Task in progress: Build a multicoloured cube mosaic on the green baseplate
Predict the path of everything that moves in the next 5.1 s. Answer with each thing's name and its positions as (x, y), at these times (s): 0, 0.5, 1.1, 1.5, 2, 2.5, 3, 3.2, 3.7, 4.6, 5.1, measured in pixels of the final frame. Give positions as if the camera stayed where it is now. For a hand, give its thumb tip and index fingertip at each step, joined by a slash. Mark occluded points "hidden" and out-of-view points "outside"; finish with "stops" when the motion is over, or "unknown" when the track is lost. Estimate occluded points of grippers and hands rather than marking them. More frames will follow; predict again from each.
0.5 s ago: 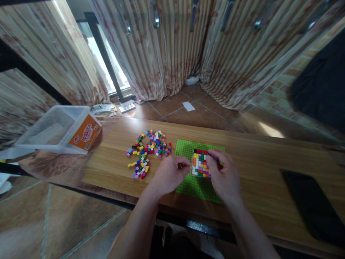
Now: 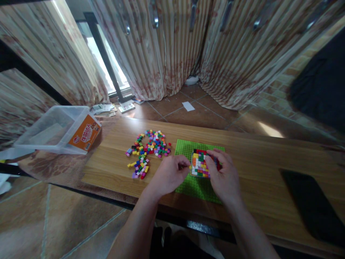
left hand: (186, 169)/(192, 172) (190, 169)/(194, 170) (191, 165)/(195, 169) (192, 166)/(195, 168) (192, 167)/(195, 169) (191, 168)/(195, 170) (197, 165)/(195, 169) (197, 165)/(196, 169) (147, 171)/(148, 168) (144, 168)/(150, 168) (160, 158)/(162, 155)

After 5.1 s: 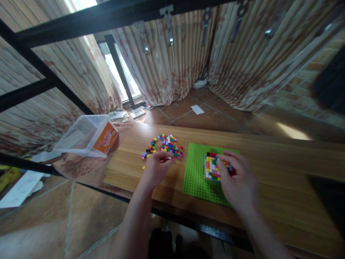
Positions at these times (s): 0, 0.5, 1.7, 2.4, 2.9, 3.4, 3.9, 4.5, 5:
yellow cube: hidden (190, 162) (221, 167) (215, 172) (214, 171) (215, 170) (218, 167) (220, 166) (216, 171)
left hand: (173, 161)/(175, 158) (192, 160)/(189, 157) (220, 169)/(216, 167) (208, 165)/(205, 167) (210, 167)/(208, 169) (210, 168)/(209, 169) (214, 163)/(212, 164) (211, 161)/(211, 167) (208, 165)/(210, 170)
right hand: (220, 161)/(216, 158) (211, 165)/(206, 163) (222, 168)/(218, 167) (217, 172)/(214, 173) (214, 169)/(218, 170) (214, 168)/(218, 172) (222, 166)/(218, 164) (223, 167)/(220, 167) (218, 170)/(217, 172)

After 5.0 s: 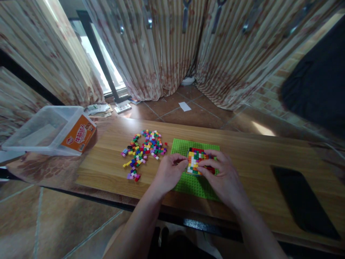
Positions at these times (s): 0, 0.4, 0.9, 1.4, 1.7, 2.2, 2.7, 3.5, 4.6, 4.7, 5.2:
pink cube: hidden hidden hidden hidden hidden hidden hidden (190, 157) (203, 166) (203, 165) (202, 163)
left hand: (189, 161)/(191, 165) (188, 162)/(191, 165) (188, 164)/(190, 166) (191, 168)/(192, 167) (175, 163)/(180, 162) (153, 159)/(158, 158) (158, 157)/(159, 158) (189, 159)/(192, 160) (190, 162)/(194, 158) stops
right hand: (198, 166)/(197, 167) (199, 164)/(201, 163) (198, 165)/(203, 164) (204, 166)/(204, 158) (204, 165)/(205, 157) (204, 164)/(204, 157) (203, 163)/(204, 157) (211, 157)/(203, 158) (204, 164)/(203, 163) stops

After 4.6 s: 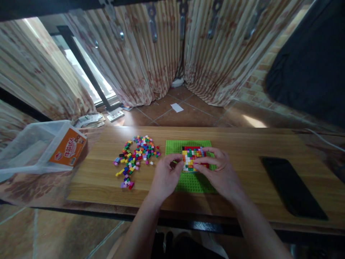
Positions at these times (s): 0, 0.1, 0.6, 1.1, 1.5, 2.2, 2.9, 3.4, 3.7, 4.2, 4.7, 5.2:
left hand: (182, 163)/(185, 159) (182, 163)/(185, 159) (182, 163)/(187, 159) (183, 164)/(188, 159) (183, 164)/(188, 159) (184, 165)/(189, 163) (156, 160)/(161, 160) (155, 159)/(157, 159) (157, 157)/(159, 159) (192, 168)/(191, 166) (195, 170)/(194, 169) (182, 163)/(182, 165)
right hand: (195, 164)/(194, 163) (195, 164)/(194, 163) (194, 164)/(195, 163) (193, 164)/(196, 160) (196, 161)/(196, 158) (195, 161)/(195, 159) (204, 154)/(202, 154) (203, 156)/(200, 156) (204, 157)/(200, 156) (193, 166)/(189, 162) (196, 167)/(193, 166) (199, 163)/(197, 164)

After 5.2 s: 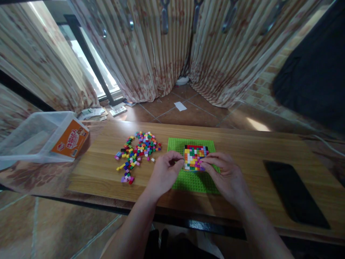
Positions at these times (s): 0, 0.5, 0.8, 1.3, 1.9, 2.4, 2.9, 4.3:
left hand: (184, 161)/(184, 163) (184, 163)/(186, 164) (183, 163)/(186, 164) (184, 165)/(188, 165) (186, 164)/(187, 167) (190, 169)/(194, 167) (192, 172)/(202, 166) (182, 159)/(185, 161)
right hand: (202, 163)/(199, 163) (200, 163)/(198, 165) (200, 162)/(198, 165) (201, 162)/(198, 167) (203, 161)/(202, 162) (204, 163)/(199, 162) (201, 162)/(195, 151) (202, 162)/(201, 162)

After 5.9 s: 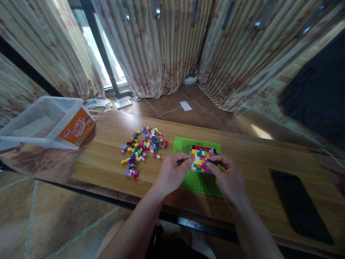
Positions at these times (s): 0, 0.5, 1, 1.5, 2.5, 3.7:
green cube: hidden hidden (194, 165) (196, 167) (199, 170) (206, 168)
left hand: (194, 160)/(195, 166) (194, 161)/(198, 162) (196, 161)/(199, 160) (196, 165)/(200, 168) (202, 176)/(210, 177) (204, 181)/(212, 184)

